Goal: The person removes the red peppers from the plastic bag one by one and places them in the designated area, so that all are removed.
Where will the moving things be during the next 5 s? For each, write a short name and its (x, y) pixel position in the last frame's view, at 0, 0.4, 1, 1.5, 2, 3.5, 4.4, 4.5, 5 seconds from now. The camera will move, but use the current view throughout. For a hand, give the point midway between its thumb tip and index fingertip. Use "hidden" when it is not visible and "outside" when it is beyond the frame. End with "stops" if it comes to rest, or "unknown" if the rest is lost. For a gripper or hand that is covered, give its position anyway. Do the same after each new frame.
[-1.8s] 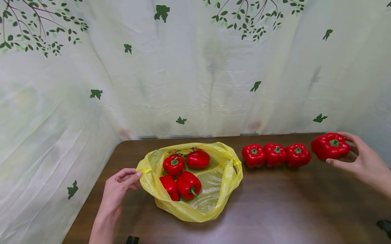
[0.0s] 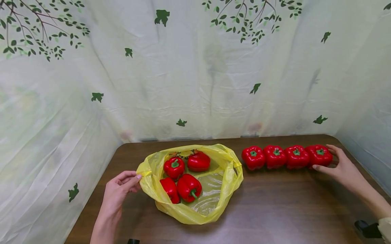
right hand: (314, 154) (323, 148) (302, 146) (273, 156) (247, 170) (183, 185) stops

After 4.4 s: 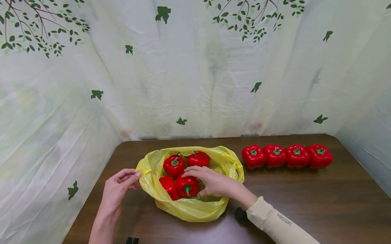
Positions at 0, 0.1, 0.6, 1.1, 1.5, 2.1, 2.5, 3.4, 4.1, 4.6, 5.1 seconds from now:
red bell pepper: (188, 186) (187, 186) (187, 185) (192, 182) (195, 181) (211, 176) (227, 172) (258, 182) (263, 181) (262, 177) (261, 178)
right hand: (185, 187) (185, 186) (185, 185) (189, 183) (192, 182) (207, 179) (223, 176) (252, 184) (257, 182) (257, 178) (257, 178)

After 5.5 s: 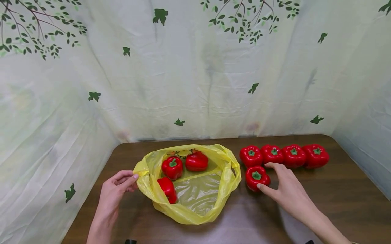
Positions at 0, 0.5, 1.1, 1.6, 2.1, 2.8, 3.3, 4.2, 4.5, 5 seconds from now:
red bell pepper: (172, 167) (172, 167) (172, 167) (172, 167) (172, 167) (170, 167) (170, 170) (174, 167) (174, 165) (189, 164)
right hand: (255, 175) (232, 174) (203, 176) (186, 169) (167, 161) (161, 166) (165, 169) (169, 167) (169, 166) (183, 163)

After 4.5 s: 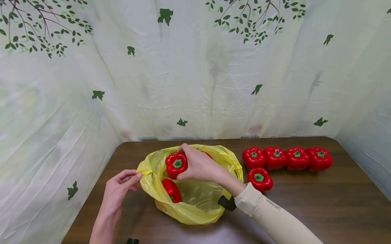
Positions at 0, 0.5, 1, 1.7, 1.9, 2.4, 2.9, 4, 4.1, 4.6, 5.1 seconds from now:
red bell pepper: (177, 165) (192, 164) (216, 168) (242, 176) (252, 175) (276, 172) (289, 175) (284, 178) stops
right hand: (172, 165) (186, 163) (210, 169) (236, 175) (246, 175) (270, 172) (283, 175) (279, 177) (279, 177) (284, 175) (265, 173)

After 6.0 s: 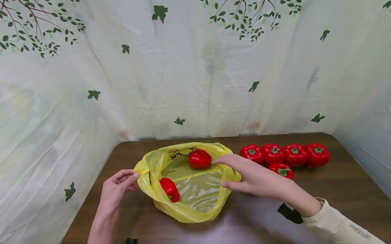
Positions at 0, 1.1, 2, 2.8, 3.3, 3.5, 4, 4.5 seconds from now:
red bell pepper: (170, 189) (170, 189) (169, 189) (170, 180) (172, 172) (175, 173) (181, 172) (196, 166)
right hand: (212, 174) (165, 179) (160, 190) (167, 181) (169, 171) (171, 172) (179, 171) (194, 166)

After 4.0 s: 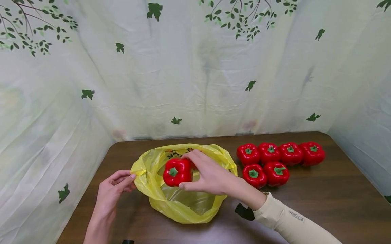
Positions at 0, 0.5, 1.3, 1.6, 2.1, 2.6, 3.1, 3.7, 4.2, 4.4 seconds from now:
red bell pepper: (178, 172) (192, 167) (219, 177) (234, 176) (261, 174) (291, 170) (308, 173) (306, 173) (304, 172) (303, 172)
right hand: (175, 172) (191, 166) (218, 177) (235, 176) (262, 173) (292, 173) (308, 174) stops

